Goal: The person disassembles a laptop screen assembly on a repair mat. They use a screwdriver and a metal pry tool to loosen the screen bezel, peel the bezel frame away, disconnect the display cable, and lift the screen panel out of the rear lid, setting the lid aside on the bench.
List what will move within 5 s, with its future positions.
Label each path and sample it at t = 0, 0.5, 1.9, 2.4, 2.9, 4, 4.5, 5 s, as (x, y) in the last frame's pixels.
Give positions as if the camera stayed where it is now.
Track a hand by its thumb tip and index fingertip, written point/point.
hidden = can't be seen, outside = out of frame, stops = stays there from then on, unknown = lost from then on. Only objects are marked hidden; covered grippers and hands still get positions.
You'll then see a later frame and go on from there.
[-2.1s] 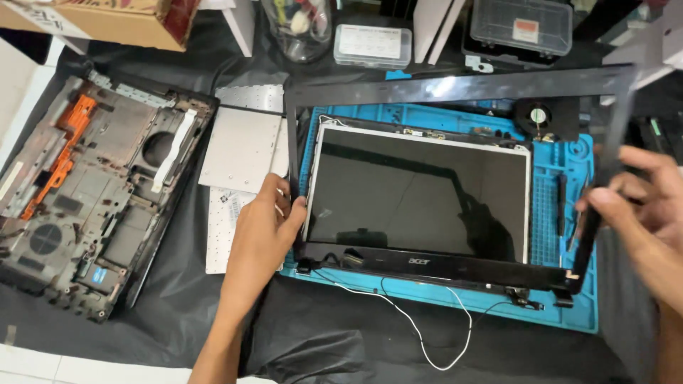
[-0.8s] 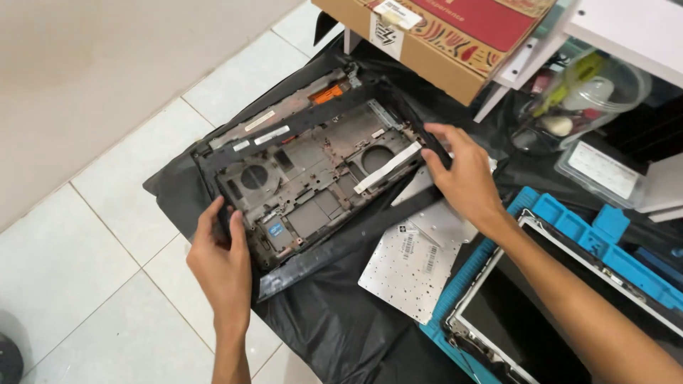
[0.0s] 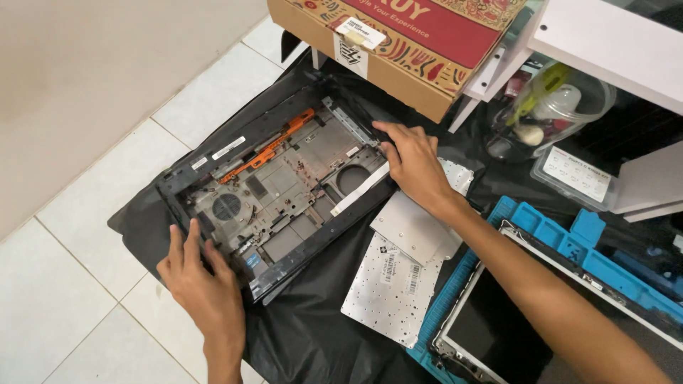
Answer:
black screen bezel frame: (281, 190) (665, 298) stops
left hand: (211, 244)/(195, 222) (212, 247)/(204, 225) (527, 350)/(556, 324) outside outside outside outside outside
right hand: (383, 145)/(375, 124) (383, 151)/(373, 125) outside outside outside outside outside outside

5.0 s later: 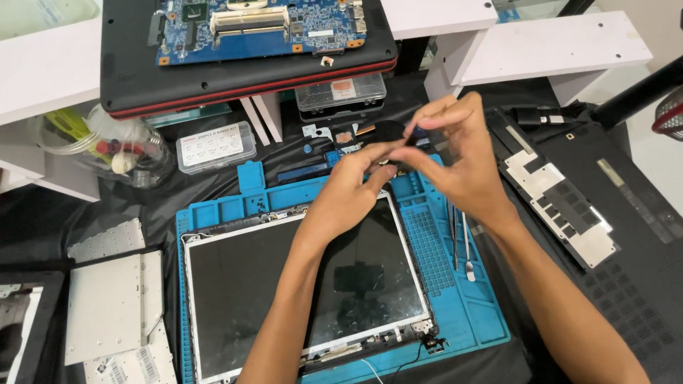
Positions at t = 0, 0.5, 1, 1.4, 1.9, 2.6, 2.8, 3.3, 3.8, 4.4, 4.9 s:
black and blue precision screwdriver: (411, 146) (412, 146) (396, 143) (401, 144) (405, 145) (390, 151) (390, 149) (406, 127) (397, 129) (392, 132) (383, 141)
left hand: (394, 168)/(404, 142) (403, 165)/(382, 162) (418, 175)/(406, 131) (411, 176)/(400, 146) (408, 173)/(388, 161) (394, 194)/(374, 172) (367, 194)/(371, 183) (344, 177)/(344, 176) (234, 198)/(241, 191) (242, 200)/(243, 201) (154, 219)/(171, 204)
right hand: (400, 157)/(426, 121) (393, 159)/(414, 129) (403, 136)/(419, 112) (409, 140)/(417, 116) (405, 151)/(415, 130) (397, 147)/(405, 117) (395, 145)/(409, 113) (429, 117)/(467, 77) (415, 120)/(454, 84) (410, 121)/(444, 88) (399, 128)/(426, 98)

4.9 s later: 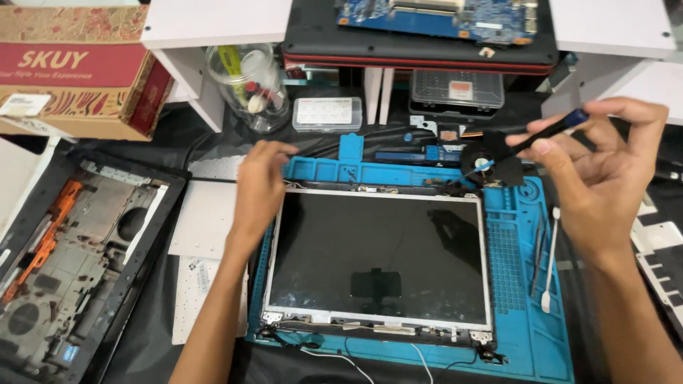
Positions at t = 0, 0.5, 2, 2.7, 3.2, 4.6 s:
black and blue precision screwdriver: (526, 144) (311, 133) (249, 147) (257, 147) (264, 145) (256, 144)
left hand: (280, 160)/(295, 152) (265, 181)/(274, 169) (270, 187)/(280, 177) (271, 189)/(280, 173) stops
right hand: (548, 136)/(595, 112) (323, 137)/(337, 102) (255, 142)/(249, 122) (263, 135)/(265, 114) (268, 138)/(272, 118) (263, 151)/(265, 124)

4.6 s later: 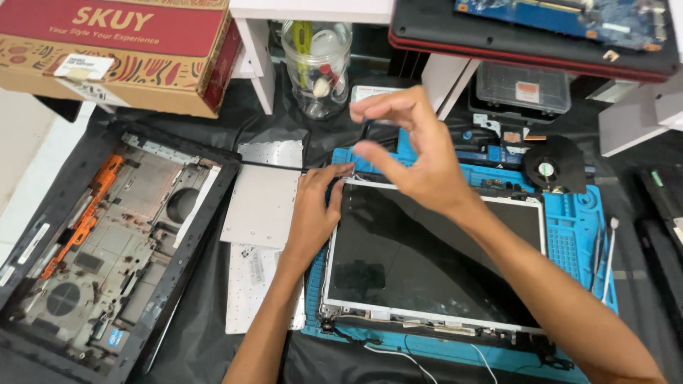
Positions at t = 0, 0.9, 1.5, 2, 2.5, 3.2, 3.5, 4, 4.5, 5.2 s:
black and blue precision screwdriver: (363, 134) hidden hidden (643, 309) (638, 211) (382, 275) (355, 298) (355, 298) (346, 319) (359, 306)
left hand: (341, 183)/(353, 164) (349, 184)/(350, 173) (353, 182)/(354, 176) (361, 182)/(359, 179) (404, 170)/(404, 168) (306, 250)/(310, 242) (332, 287)/(341, 277) (345, 304)/(352, 291) (345, 313)/(358, 298) (357, 313)/(347, 288)
right hand: (366, 143)/(378, 115) (434, 260)/(424, 259) unknown

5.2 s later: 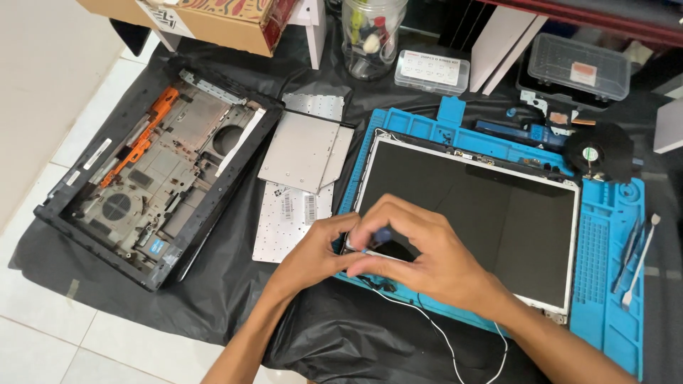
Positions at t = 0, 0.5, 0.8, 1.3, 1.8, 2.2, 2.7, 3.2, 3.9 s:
black and blue precision screwdriver: (378, 238) (373, 232) (366, 235) (381, 220) (500, 162) (658, 107) (576, 123) (521, 143) (537, 115)
thin metal hinge bracket: (357, 194) (357, 194) (357, 194) (357, 194) (357, 194) (357, 194) (357, 194) (364, 195) (410, 188)
left hand: (371, 261)/(364, 239) (360, 257)/(365, 243) (363, 263)/(370, 232) (366, 264)/(367, 232) (395, 221)/(389, 218) (447, 148)/(446, 146) (424, 156)/(428, 141) (351, 285)/(351, 264) (348, 257)/(357, 252)
right hand: (357, 270)/(363, 234) (356, 257)/(356, 243) (361, 258)/(347, 231) (377, 236)/(366, 213) (499, 171)/(504, 140) (649, 110)/(670, 73) (576, 135)/(571, 110) (510, 151)/(509, 134) (531, 133)/(525, 126)

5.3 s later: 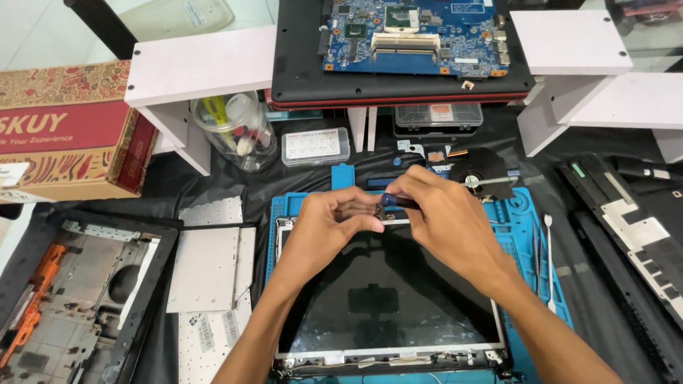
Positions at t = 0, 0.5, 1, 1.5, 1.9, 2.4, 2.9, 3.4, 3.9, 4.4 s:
black and blue precision screwdriver: (399, 202) (399, 203) (401, 203) (406, 206) (406, 204) (459, 169) (418, 162) (364, 169) (352, 194) (382, 160)
thin metal hinge bracket: (470, 185) (448, 182) (444, 192) (456, 224) (457, 235) (370, 171) (337, 164) (316, 166) (322, 193) (335, 177)
left hand: (381, 222)/(381, 204) (382, 219)/(378, 205) (384, 216)/(379, 200) (380, 215)/(376, 203) (380, 216)/(376, 205) (308, 178)/(306, 173) (276, 171)/(273, 169) (269, 173)/(265, 172) (278, 180)/(279, 178) (282, 181)/(280, 169)
right hand: (408, 209)/(394, 191) (407, 210)/(394, 191) (411, 207)/(394, 190) (397, 205)/(390, 192) (391, 208)/(393, 195) (425, 180)/(418, 153) (406, 171)/(411, 152) (352, 176)/(358, 162) (340, 217)/(341, 189) (376, 177)/(381, 158)

